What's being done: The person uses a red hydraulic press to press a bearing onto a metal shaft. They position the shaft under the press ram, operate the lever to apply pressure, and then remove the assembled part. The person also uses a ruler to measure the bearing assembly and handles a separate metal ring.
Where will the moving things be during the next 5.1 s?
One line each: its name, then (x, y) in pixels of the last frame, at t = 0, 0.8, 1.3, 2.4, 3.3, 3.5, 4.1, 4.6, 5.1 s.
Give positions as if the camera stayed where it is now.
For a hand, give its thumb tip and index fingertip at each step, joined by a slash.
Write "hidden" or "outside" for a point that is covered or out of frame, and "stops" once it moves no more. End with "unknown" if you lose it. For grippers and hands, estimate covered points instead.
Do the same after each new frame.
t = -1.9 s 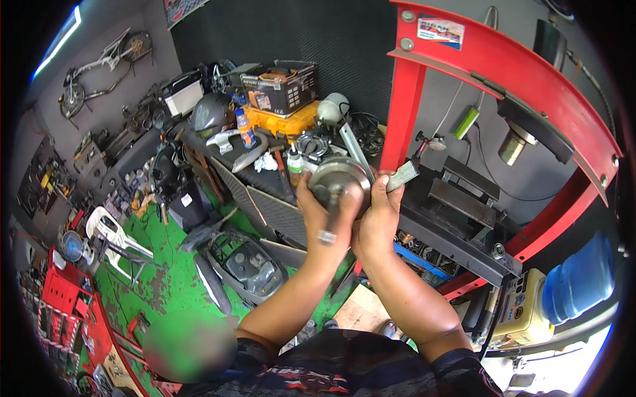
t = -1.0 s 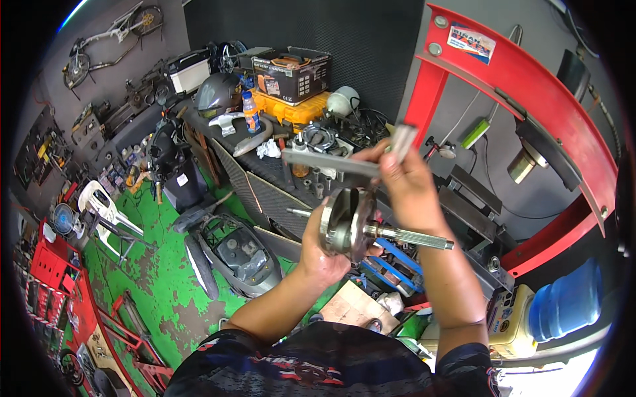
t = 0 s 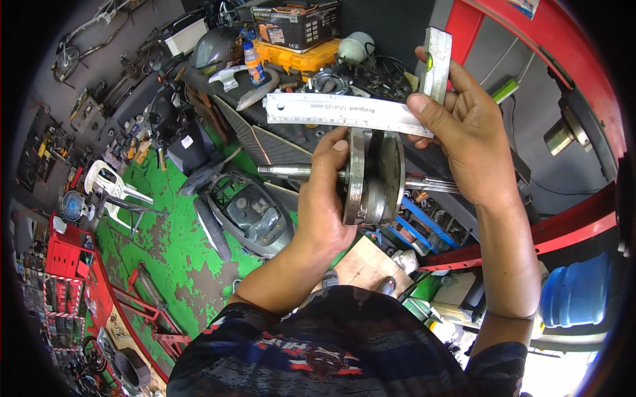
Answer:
steel crankshaft with connecting rod: (374, 178) (366, 175) (354, 147) (382, 108) (392, 120) (390, 119) (384, 119) (298, 110) (98, 270)
L-shaped metal square ruler: (370, 113) (362, 112) (382, 101) (436, 24) (395, 46) (392, 44) (385, 48) (281, 31) (36, 221)
left hand: (318, 141)/(360, 131) (309, 141)/(356, 130) (320, 122)/(360, 127) (339, 81)/(379, 86) (345, 87)/(390, 93) (343, 88)/(388, 94) (333, 90)/(379, 93) (228, 100)/(281, 83) (64, 300)/(73, 247)
right hand: (413, 95)/(412, 73) (401, 97)/(405, 55) (399, 128)/(430, 116) (473, 15)/(475, 18) (439, 31)/(445, 12) (440, 32)/(444, 12) (428, 35)/(434, 15) (314, 2)/outside unknown

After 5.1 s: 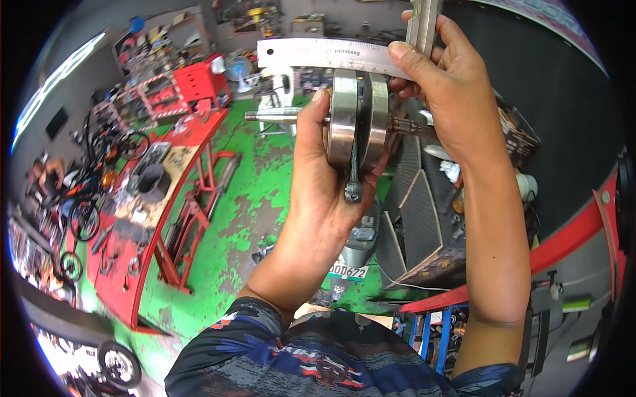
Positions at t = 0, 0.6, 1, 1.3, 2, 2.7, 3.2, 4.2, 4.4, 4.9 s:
steel crankshaft with connecting rod: (358, 119) (270, 144) (213, 89) (189, 64) outside (393, 57) (475, 256) (485, 206) (501, 212) (502, 210)
L-shaped metal square ruler: (358, 56) (248, 72) (177, 16) outside hidden outside (505, 212) (547, 178) (531, 159) (521, 163)
left hand: (312, 92)/(354, 93) (211, 128)/(253, 111) (156, 83)/(204, 60) (125, 66)/(172, 32) (103, 9)/outside (345, 22)/(405, 38) (476, 219)/(490, 259) (478, 166)/(501, 195) (495, 166)/(513, 195) (492, 161)/(515, 191)
right hand: (393, 41)/(402, 18) (286, 42)/(293, 14) outside unknown

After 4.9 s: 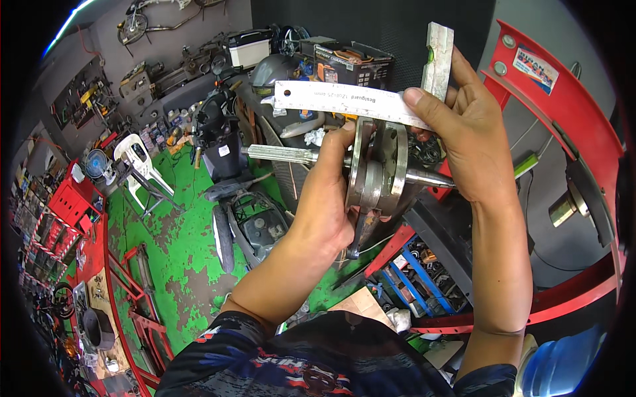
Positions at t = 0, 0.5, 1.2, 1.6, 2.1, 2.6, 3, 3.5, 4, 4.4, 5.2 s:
steel crankshaft with connecting rod: (378, 167) (376, 169) (371, 164) (386, 166) (392, 170) (390, 172) (393, 171) (396, 171) (398, 173) (398, 174) (318, 233)
L-shaped metal square ruler: (370, 102) (368, 100) (370, 97) (397, 100) (406, 104) (405, 105) (406, 106) (410, 107) (415, 111) (418, 112) (543, 309)
left hand: (331, 124)/(382, 134) (328, 121)/(381, 130) (325, 118)/(371, 121) (346, 117)/(390, 125) (352, 118)/(397, 130) (348, 120)/(396, 131) (351, 119)/(399, 130) (354, 119)/(401, 129) (357, 119)/(402, 130) (358, 121)/(402, 133) (307, 206)/(332, 202)
right hand: (408, 94)/(425, 44) (408, 93)/(428, 44) (405, 89)/(423, 43) (424, 99)/(443, 56) (433, 104)/(451, 63) (433, 107)/(453, 63) (436, 105)/(456, 60) (439, 107)/(460, 62) (442, 109)/(462, 65) (444, 110)/(460, 70) (529, 330)/(540, 321)

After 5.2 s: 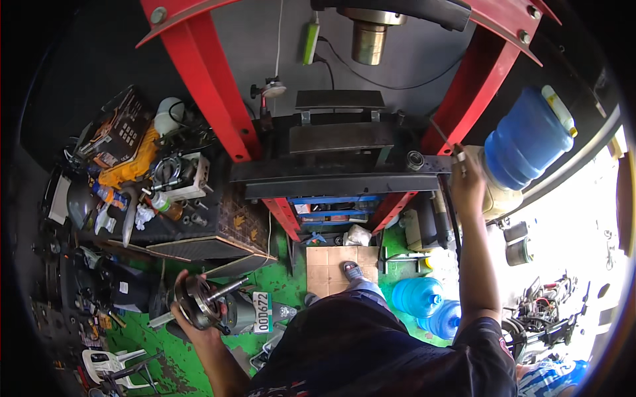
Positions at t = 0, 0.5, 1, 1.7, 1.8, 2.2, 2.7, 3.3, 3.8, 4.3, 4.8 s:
steel crankshaft with connecting rod: (199, 301) (224, 298) (229, 298) (230, 319) (228, 317) (217, 312) (212, 311) (215, 306) (230, 317) (239, 304) (251, 268)
L-shaped metal square ruler: (448, 142) (422, 135) (428, 141) stops
flat dark steel plate: (341, 137) (341, 137) (328, 136) (325, 94) (327, 91) (339, 94) (339, 94) (352, 94) (346, 93) (347, 111) (348, 111)
flat dark steel plate: (340, 99) (340, 99) (340, 99) (340, 99) (340, 99) (340, 99) (340, 99) (349, 102) (346, 97) (352, 116) (343, 123)
dark steel support block: (305, 119) (305, 119) (305, 119) (305, 119) (305, 119) (304, 126) (330, 132) (344, 143) stops
left hand: (170, 298)/(181, 269) (194, 293)/(204, 266) (202, 297)/(210, 270) (201, 322)/(205, 295) (200, 322)/(205, 295) (192, 310)/(199, 285) (186, 307)/(196, 283) (188, 301)/(199, 277) (201, 319)/(209, 292) (207, 304)/(217, 274) (216, 263)/(231, 233)
right hand: (457, 162)/(459, 145) (424, 162)/(421, 143) (350, 154)/(342, 123) (338, 116)/(339, 87) (329, 113)/(337, 82) (300, 145)/(316, 122) (335, 146)/(343, 126) (357, 121)/(366, 90) (362, 117)/(356, 93) (370, 135)/(363, 103) (377, 134)/(376, 100)

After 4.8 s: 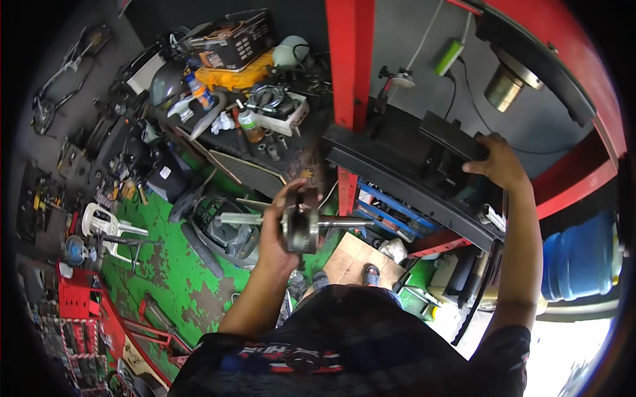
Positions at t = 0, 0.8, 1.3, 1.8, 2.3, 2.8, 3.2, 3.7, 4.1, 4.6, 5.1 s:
steel crankshaft with connecting rod: (300, 220) (459, 133) (461, 128) (463, 128) (462, 127) (465, 129) (466, 129) (463, 128) (459, 128) (443, 125) (452, 130)
flat dark steel plate: (454, 136) hidden hidden hidden (468, 155) stops
left hand: (273, 199)/(300, 181) (450, 107)/(458, 123) (454, 107)/(461, 109) (456, 104)/(464, 104) (458, 103)/(463, 104) (452, 100)/(461, 105) (451, 100)/(463, 103) (450, 101)/(461, 103) (451, 100)/(461, 103) (442, 97)/(449, 103) (445, 98)/(453, 109)
right hand: (467, 170)/(480, 140) (478, 157)/(482, 150) (476, 153)/(481, 145) (476, 153)/(481, 146) (428, 164)/(437, 151) (437, 158)/(434, 168) (453, 159)/(443, 168) (437, 179)/(432, 175) (446, 194)/(451, 178) (565, 204)/(561, 203) (507, 187)/(508, 191)

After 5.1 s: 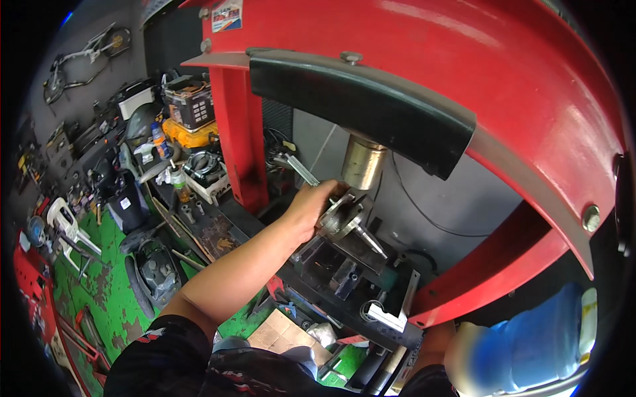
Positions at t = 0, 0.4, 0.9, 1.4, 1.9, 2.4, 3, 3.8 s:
steel crankshaft with connecting rod: (341, 216) (339, 213) (338, 212) (337, 212) (340, 214) (344, 224) (161, 269) (117, 321)
left hand: (336, 179)/(346, 192) (334, 181)/(346, 189) (337, 182)/(346, 189) (334, 182)/(345, 188) (336, 182)/(347, 191) (330, 190)/(347, 192) (153, 251)/(169, 247) (104, 311)/(112, 305)
right hand: (450, 277)/(453, 281) (447, 272)/(449, 275) (444, 269)/(446, 272) (439, 269)/(442, 271) (412, 346)/(411, 343) outside/(387, 378) (213, 264)/(219, 256) (222, 166)/(237, 160)

